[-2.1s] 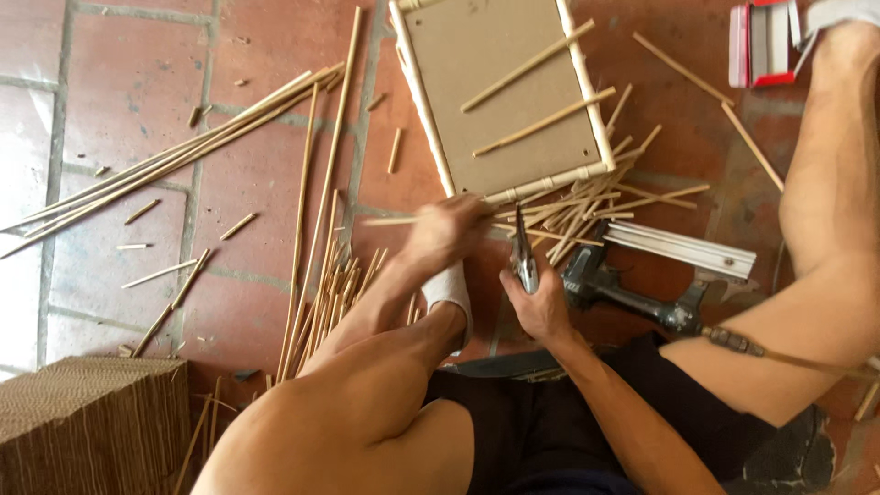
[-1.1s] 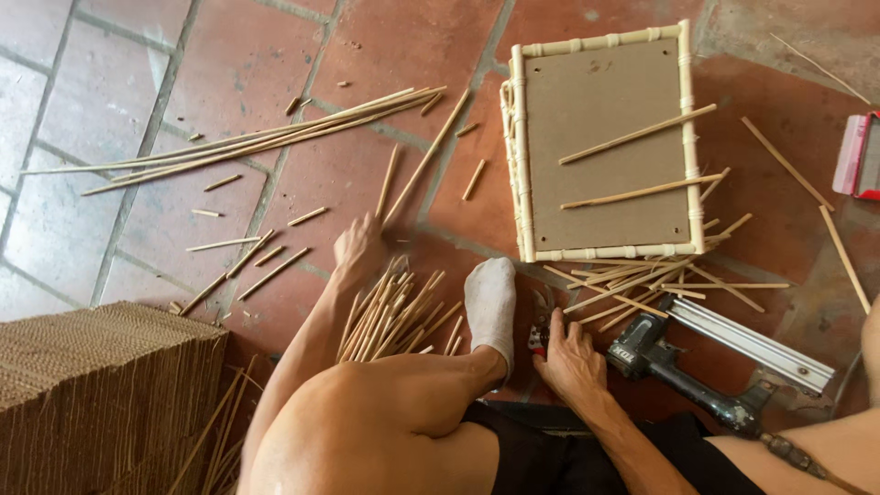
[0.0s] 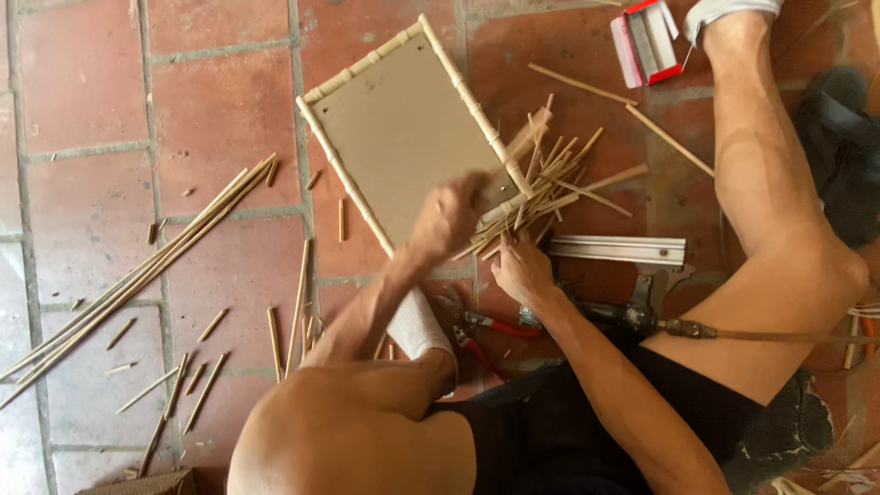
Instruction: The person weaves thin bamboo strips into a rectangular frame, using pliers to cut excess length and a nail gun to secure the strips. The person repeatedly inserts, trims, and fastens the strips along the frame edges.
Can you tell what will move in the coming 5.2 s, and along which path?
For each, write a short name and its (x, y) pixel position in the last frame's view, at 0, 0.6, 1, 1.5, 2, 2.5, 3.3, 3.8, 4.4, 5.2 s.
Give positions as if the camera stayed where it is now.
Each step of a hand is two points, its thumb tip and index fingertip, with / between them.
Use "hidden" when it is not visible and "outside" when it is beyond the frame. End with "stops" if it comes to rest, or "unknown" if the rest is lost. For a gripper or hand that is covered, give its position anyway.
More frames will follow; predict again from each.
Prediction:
rectangular bamboo frame with board base: (410, 142) (410, 142) (410, 142) (410, 142) (410, 142) (410, 142) (384, 187) stops
bundle of short bamboo sticks: (539, 195) (553, 155) (556, 141) (553, 134) (551, 108) (614, 80) (623, 61) stops
pair of short bamboo sticks: (520, 148) (561, 195) (585, 134) hidden hidden hidden hidden hidden hidden hidden
short bamboo stick: (671, 140) (671, 140) (634, 157) (602, 194) hidden hidden hidden hidden hidden hidden
left hand: (477, 188)/(487, 189) (530, 230)/(530, 227) (553, 182)/(545, 172) (554, 168)/(546, 153) (557, 186)/(551, 160) (421, 308)/(427, 303) (362, 224)/(353, 207) (371, 235)/(331, 209) (387, 158)/(347, 131) (399, 157)/(382, 125)
right hand: (499, 259)/(508, 223) (633, 157)/(649, 127) (630, 157)/(637, 149) (595, 166)/(590, 182) (539, 136)/(586, 113) (594, 85)/(635, 30) (474, 158)/(475, 149) (386, 208)/(380, 155) (417, 158)/(397, 138) (396, 91)/(390, 90)

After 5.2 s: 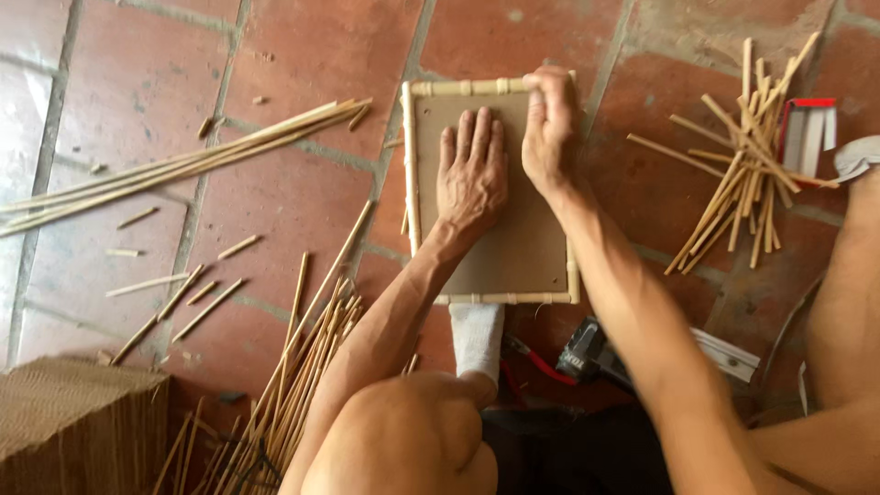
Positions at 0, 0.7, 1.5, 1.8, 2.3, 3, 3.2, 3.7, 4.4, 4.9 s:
black pneumatic nail gun: (619, 357) (619, 357) (619, 357) (619, 357) (619, 357) (619, 357) (619, 357) (619, 357) (619, 357) (672, 366)
short bamboo stick: hidden hidden hidden hidden hidden (596, 105) (482, 94) (488, 100) (489, 95) (490, 92)
left hand: (498, 155)/(494, 115) (456, 130)/(442, 104) (523, 151)/(509, 111) (532, 148)/(524, 110) (528, 140)/(521, 103) (525, 149)/(520, 119) (532, 149)/(519, 115) (534, 146)/(516, 103) (533, 139)/(514, 88) (535, 134)/(519, 83)
right hand: (533, 91)/(527, 87) (527, 126)/(529, 91) (536, 108)/(546, 99) (538, 107)/(558, 103) (705, 165)/(729, 171) (611, 124)/(611, 109) (499, 93)/(499, 92) (525, 56)/(526, 54) (620, 239)/(635, 217) (655, 381)/(663, 348)

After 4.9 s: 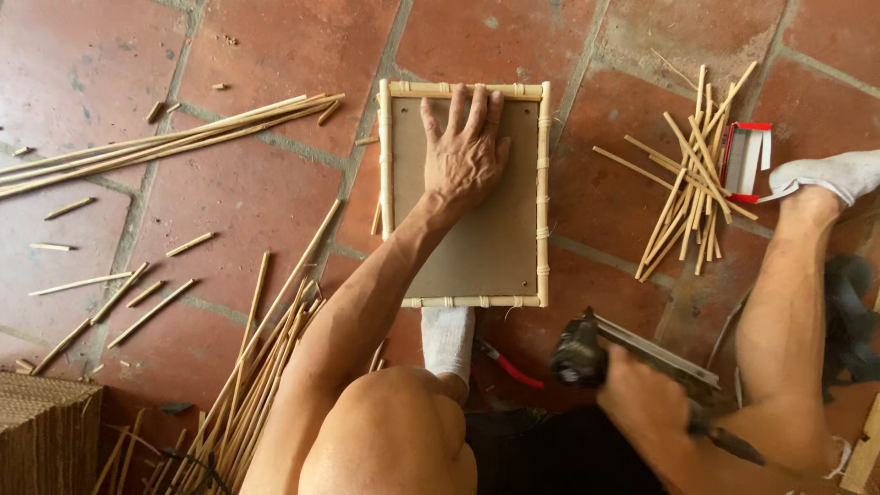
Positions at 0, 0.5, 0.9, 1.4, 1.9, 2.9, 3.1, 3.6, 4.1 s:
black pneumatic nail gun: (630, 368) (589, 174) (587, 167) (567, 164) (567, 161) (495, 153) (492, 155) (470, 146) (636, 324)
left hand: (508, 141)/(494, 90) (507, 142)/(495, 92) (508, 142)/(495, 93) (491, 141)/(484, 106) (453, 131)/(437, 88) (419, 135)/(403, 86) (416, 129)/(392, 81) (408, 131)/(394, 82) (448, 169)/(463, 118)
right hand: (614, 383)/(621, 351) (555, 197)/(581, 175) (556, 186)/(587, 182) (537, 184)/(565, 175) (537, 190)/(564, 179) (511, 160)/(510, 166) (504, 157)/(504, 161) (485, 154)/(487, 161) (620, 345)/(635, 293)

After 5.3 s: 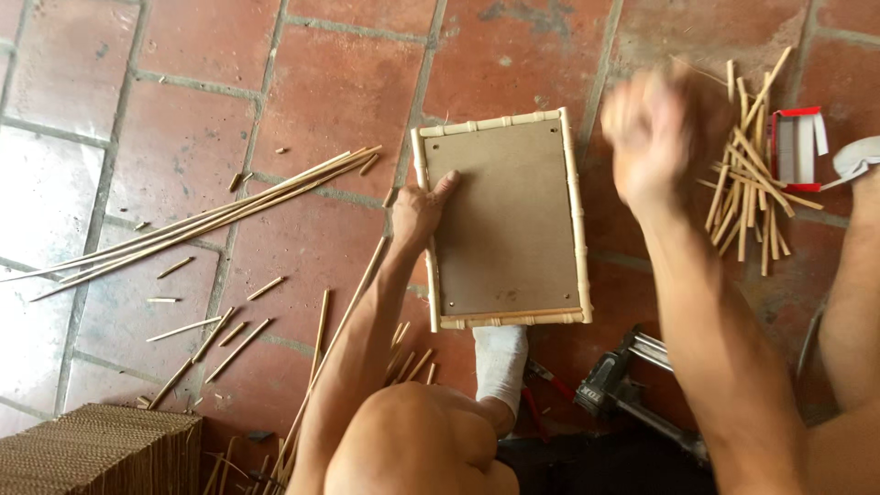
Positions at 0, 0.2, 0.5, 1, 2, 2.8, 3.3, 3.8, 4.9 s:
short bamboo stick: (512, 315) (513, 317) (517, 317) (519, 316) (524, 315) (534, 319) (524, 321) (513, 321) (510, 321)
short bamboo stick: hidden hidden hidden hidden (735, 161) (497, 130) (497, 136) (492, 135) (490, 134)
left hand: (455, 174)/(430, 206) (458, 180)/(431, 214) (498, 177)/(469, 147) (494, 178)/(487, 142) (527, 169)/(506, 139) (537, 175)/(514, 144) (524, 187)/(514, 154) (521, 163)/(513, 126) (529, 128)/(535, 123)
right hand: (643, 101)/(635, 140) (540, 90)/(534, 119) (532, 113)/(531, 145) (502, 105)/(499, 133) (743, 155)/(750, 151) (503, 131)/(510, 128) (517, 114)/(521, 108) (562, 130)/(561, 120) (555, 128)/(559, 114)

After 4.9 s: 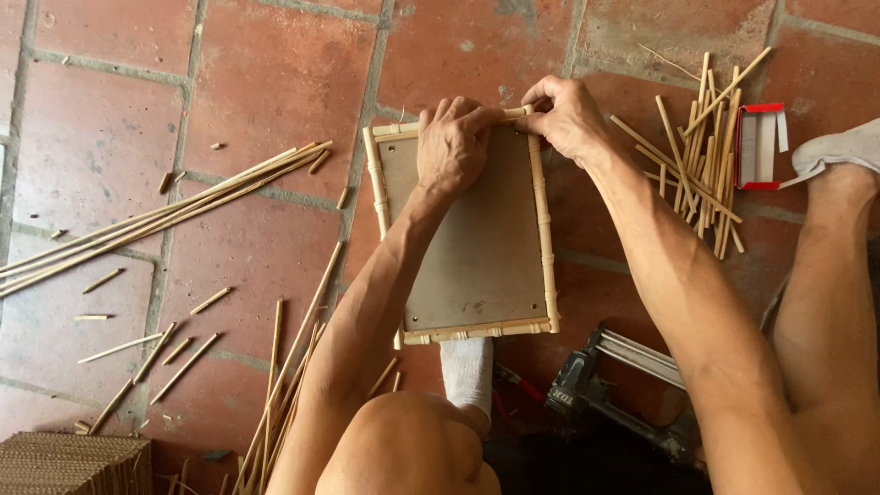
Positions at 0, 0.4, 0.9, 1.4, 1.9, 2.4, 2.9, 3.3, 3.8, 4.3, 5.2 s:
black pneumatic nail gun: (622, 388) (622, 388) (662, 372) (581, 195) (572, 193) (570, 193) (531, 192) (536, 191) (489, 196) (449, 198) (472, 197)
short bamboo stick: (476, 326) (474, 326) (462, 337) (472, 327) (470, 326) (467, 329) (462, 330) (456, 333) (449, 336) (456, 331) (461, 332)
left hand: (493, 124)/(498, 118) (496, 126)/(498, 121) (497, 123)/(501, 117) (495, 128)/(499, 122) (502, 125)/(502, 121) (467, 123)/(471, 122) (460, 129)/(469, 121) (425, 133)/(443, 121) (410, 138)/(426, 126) (391, 120)/(393, 114) (386, 120)/(392, 119)
right hand: (520, 122)/(524, 107) (603, 349)/(613, 318) (649, 389)/(658, 363) (576, 200)/(573, 187) (583, 204)/(577, 205) (540, 210)/(570, 202) (553, 203)/(543, 194) (550, 204)/(547, 195) (503, 203)/(510, 202) (475, 206)/(468, 183) (483, 201)/(491, 194)

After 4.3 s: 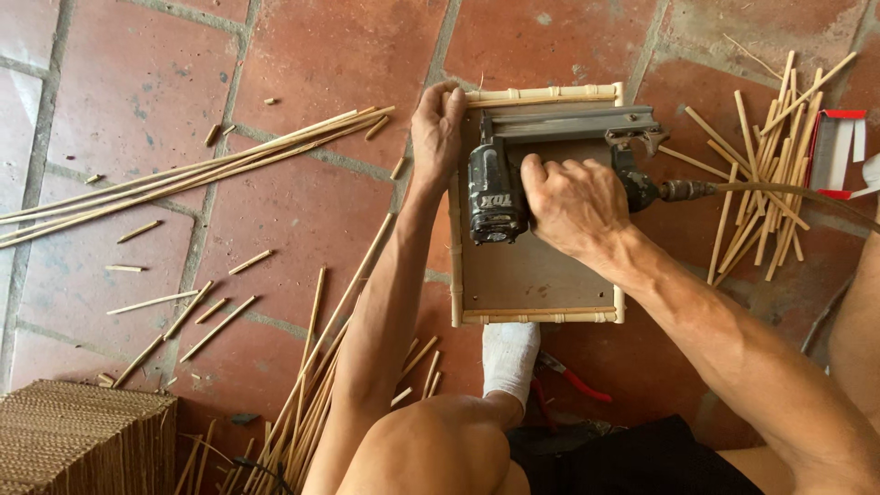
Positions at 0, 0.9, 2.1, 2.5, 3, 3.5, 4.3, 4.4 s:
rectangular bamboo frame with board base: (536, 206) (537, 205) (549, 193) (607, 218) stops
black pneumatic nail gun: (546, 170) (565, 172) (704, 412) (688, 398) (708, 401) stops
short bamboo stick: (538, 311) (540, 311) (516, 294) (501, 253) (504, 227) stops
short bamboo stick: (538, 102) (538, 101) (594, 92) (703, 203) stops
long thin bamboo strips: (197, 169) (197, 169) (197, 169) (197, 169) (197, 169) (216, 198) (322, 330) (308, 325)
left hand: (459, 90)/(457, 85) (454, 89)/(457, 90) (454, 187)/(453, 171) (553, 148)/(556, 119) (309, 127)/(299, 104) (353, 148)/(357, 153) (528, 296)/(505, 303) (526, 301)/(504, 309)
right hand: (544, 187)/(540, 162) (550, 183)/(559, 176) (635, 424)/(642, 379) (639, 423)/(645, 370) (588, 396)/(599, 360) (576, 345)/(577, 325) (550, 315)/(553, 295) (542, 310)/(544, 294)

